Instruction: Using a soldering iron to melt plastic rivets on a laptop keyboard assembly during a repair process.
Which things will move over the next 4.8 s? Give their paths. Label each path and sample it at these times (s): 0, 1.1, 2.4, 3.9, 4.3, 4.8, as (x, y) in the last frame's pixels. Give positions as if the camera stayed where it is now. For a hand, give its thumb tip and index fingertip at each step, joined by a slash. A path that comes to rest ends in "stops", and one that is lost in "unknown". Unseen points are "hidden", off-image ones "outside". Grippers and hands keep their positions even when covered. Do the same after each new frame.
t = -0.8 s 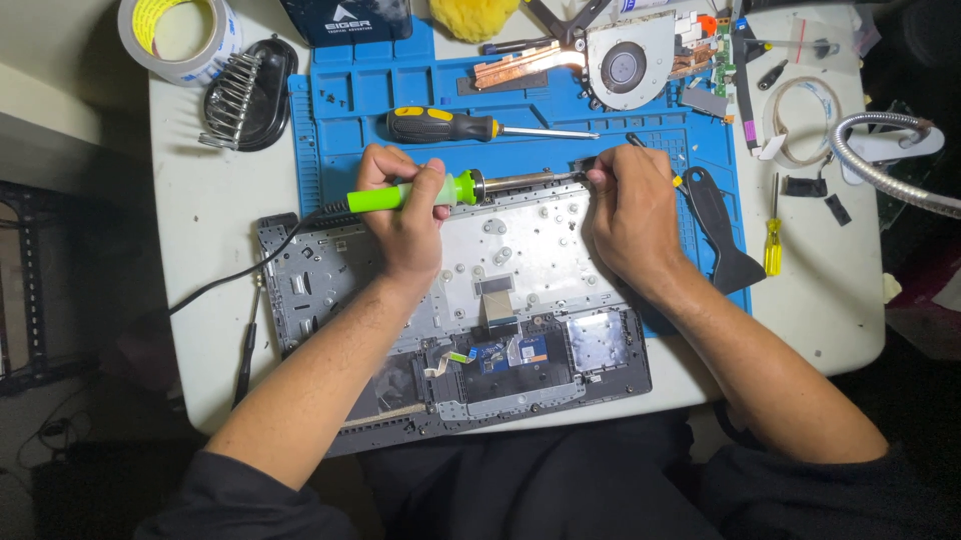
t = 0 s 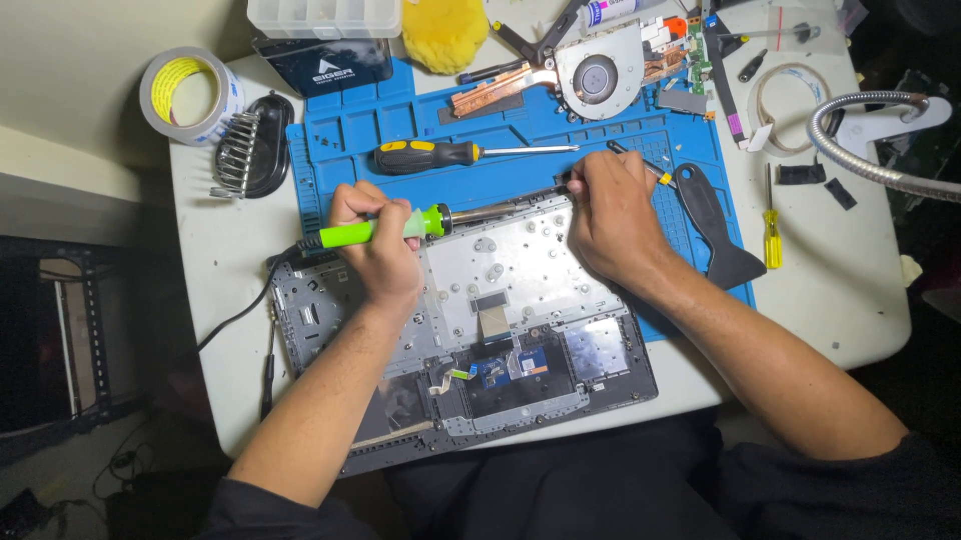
right hand: (575, 181)/(573, 188) (573, 185)/(575, 189) (577, 187)/(583, 186) (580, 193)/(587, 179) (583, 185)/(584, 188) (596, 182)/(593, 189)

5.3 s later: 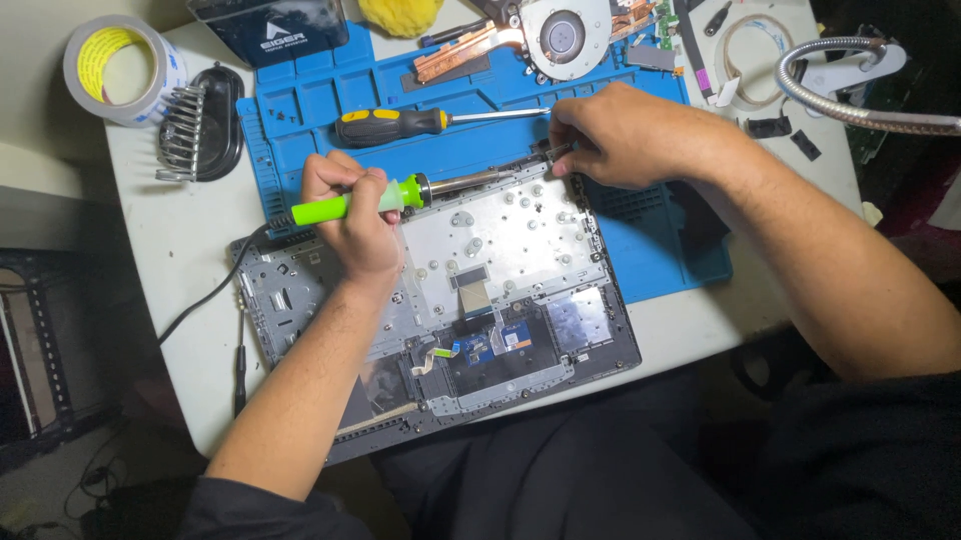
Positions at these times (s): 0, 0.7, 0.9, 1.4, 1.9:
green soldering iron: (399, 195) (395, 194) (399, 192) (483, 320) (544, 373)
left hand: (373, 176)/(353, 193) (369, 178)/(351, 191) (377, 166)/(357, 185) (481, 330)/(453, 319) (547, 389)/(524, 392)
right hand: (557, 170)/(564, 152) (597, 183)/(583, 162) (599, 181)/(587, 162) (610, 167)/(605, 149) (609, 151)/(614, 153)

